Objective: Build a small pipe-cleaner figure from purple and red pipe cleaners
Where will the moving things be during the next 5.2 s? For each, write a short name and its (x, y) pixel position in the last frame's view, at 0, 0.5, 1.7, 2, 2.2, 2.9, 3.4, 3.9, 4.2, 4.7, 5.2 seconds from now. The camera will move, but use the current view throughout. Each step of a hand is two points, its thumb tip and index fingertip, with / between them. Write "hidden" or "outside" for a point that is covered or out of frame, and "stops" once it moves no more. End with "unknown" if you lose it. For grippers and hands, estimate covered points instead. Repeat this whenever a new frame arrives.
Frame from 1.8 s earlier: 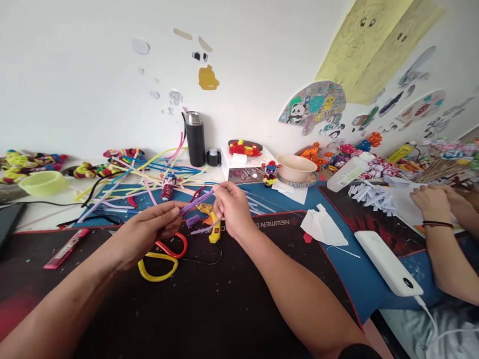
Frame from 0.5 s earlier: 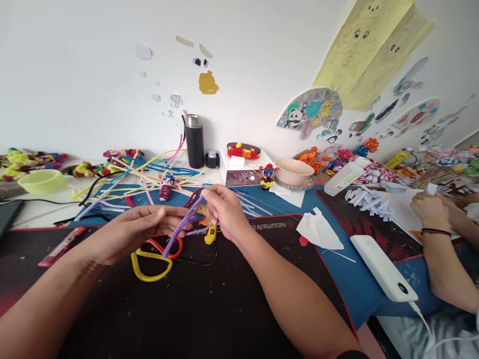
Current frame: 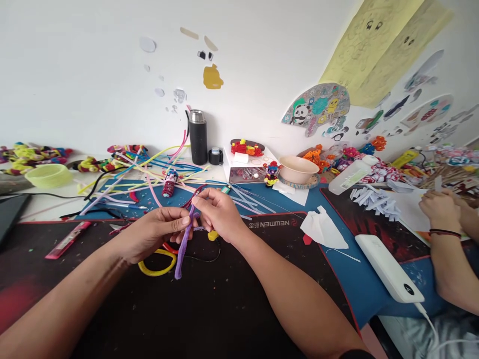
folded purple pipe cleaner: (185, 239) (181, 210) (167, 200) (166, 197) (164, 197) (165, 198) (178, 196) (185, 202) (184, 208) (182, 202) (180, 207)
left hand: (195, 219)/(191, 231) (184, 198)/(175, 206) (163, 190)/(148, 202) (162, 189)/(150, 197) (160, 186)/(150, 195) (158, 186)/(149, 191) (166, 189)/(162, 189) (180, 198)/(177, 199) (183, 204)/(179, 210) (189, 216)/(182, 218) (184, 215)/(180, 224)
right hand: (189, 196)/(198, 204) (180, 204)/(186, 215) (183, 213)/(194, 220) (183, 209)/(192, 217) (182, 209)/(189, 217) (181, 211)/(181, 218) (179, 206)/(180, 204) (187, 193)/(191, 200) (183, 199)/(192, 209) (175, 210)/(189, 218) (170, 218)/(187, 224)

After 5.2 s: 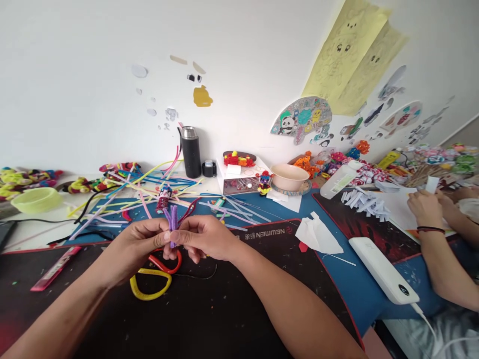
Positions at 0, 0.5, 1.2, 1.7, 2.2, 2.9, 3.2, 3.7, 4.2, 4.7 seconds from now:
folded purple pipe cleaner: (173, 225) (173, 223) (163, 216) (167, 223) (171, 219) (174, 222) (174, 222) (174, 225) (172, 220) (170, 219)
left hand: (178, 234)/(173, 243) (177, 233)/(174, 237) (177, 224)/(173, 232) (165, 221)/(170, 213) (164, 215)/(164, 214) (173, 219)/(171, 216) (172, 218)/(171, 215) (174, 220)/(172, 219) (177, 226)/(174, 222) (179, 225)/(172, 221)
right hand: (164, 239)/(181, 242) (165, 236)/(181, 242) (174, 219)/(176, 240) (168, 228)/(181, 243) (180, 213)/(184, 229) (175, 226)/(183, 236) stops

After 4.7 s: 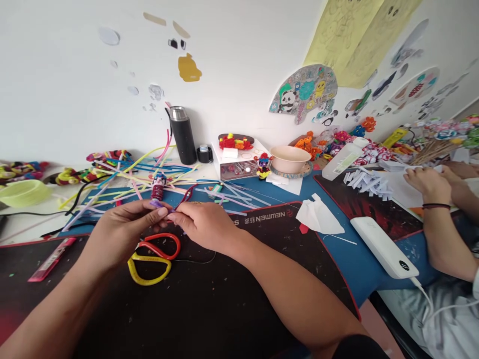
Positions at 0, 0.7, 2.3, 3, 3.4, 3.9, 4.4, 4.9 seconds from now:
folded purple pipe cleaner: (162, 206) (161, 204) (168, 220) (174, 222) (176, 221) (175, 218) (170, 208) (169, 214)
left hand: (171, 212)/(165, 209) (164, 207)/(157, 203) (182, 230)/(169, 236) (184, 232)/(176, 238) (189, 228)/(179, 238) (189, 225)/(179, 236) (184, 216)/(170, 229) (183, 226)/(171, 236)
right hand: (168, 217)/(178, 222) (164, 210)/(176, 219) (170, 223)/(175, 227) (171, 218)/(178, 227) (175, 219)/(180, 225) (172, 214)/(181, 222) (174, 213)/(179, 212) (175, 216)/(178, 219)

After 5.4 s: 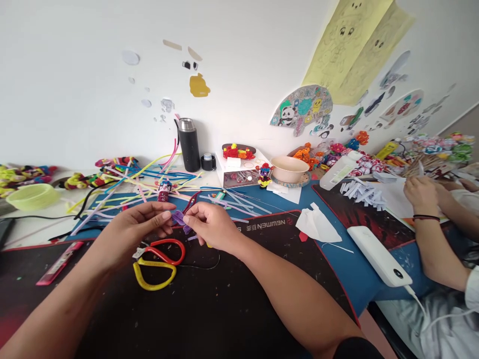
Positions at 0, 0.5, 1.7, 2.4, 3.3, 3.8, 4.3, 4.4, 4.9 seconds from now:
left hand: (175, 214)/(175, 210) (174, 217)/(175, 214) (182, 211)/(175, 206) (185, 214)/(181, 209) (187, 215)/(183, 212) (183, 216)/(179, 213) (184, 215)/(180, 214) (183, 215)/(178, 216) (188, 218)/(182, 220)

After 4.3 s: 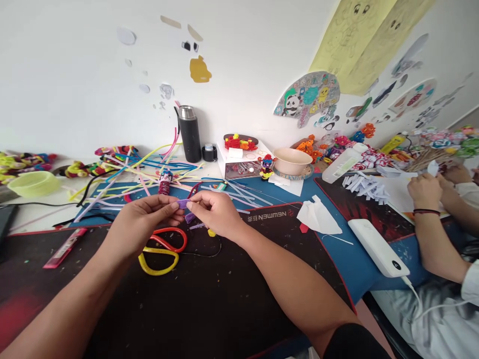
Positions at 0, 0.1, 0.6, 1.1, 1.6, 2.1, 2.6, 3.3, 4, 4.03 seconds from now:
left hand: (186, 204)/(182, 203) (185, 204)/(181, 205) (191, 208)/(184, 210) (184, 204)/(182, 204) (186, 203)/(182, 203) (193, 208)/(189, 191) (189, 212)/(191, 207) (185, 209)/(184, 199) (189, 207)/(188, 203) (188, 207)/(188, 203)

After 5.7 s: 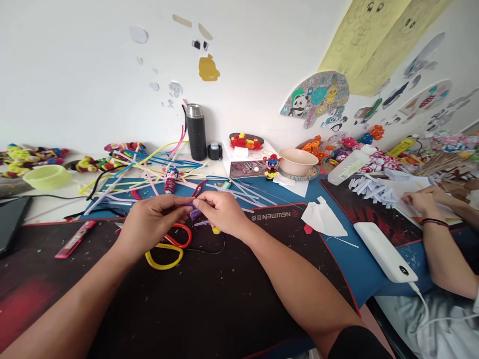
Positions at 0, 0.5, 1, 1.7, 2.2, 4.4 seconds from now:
left hand: (194, 207)/(195, 203) (191, 204)/(192, 199) (193, 203)/(191, 203) (199, 203)/(187, 212) (196, 209)/(195, 202) (179, 204)/(175, 206)
right hand: (193, 202)/(197, 212) (192, 198)/(195, 207) (190, 199)/(194, 208) (192, 200)/(193, 210) (193, 200)/(193, 207) (149, 247)/(152, 224)

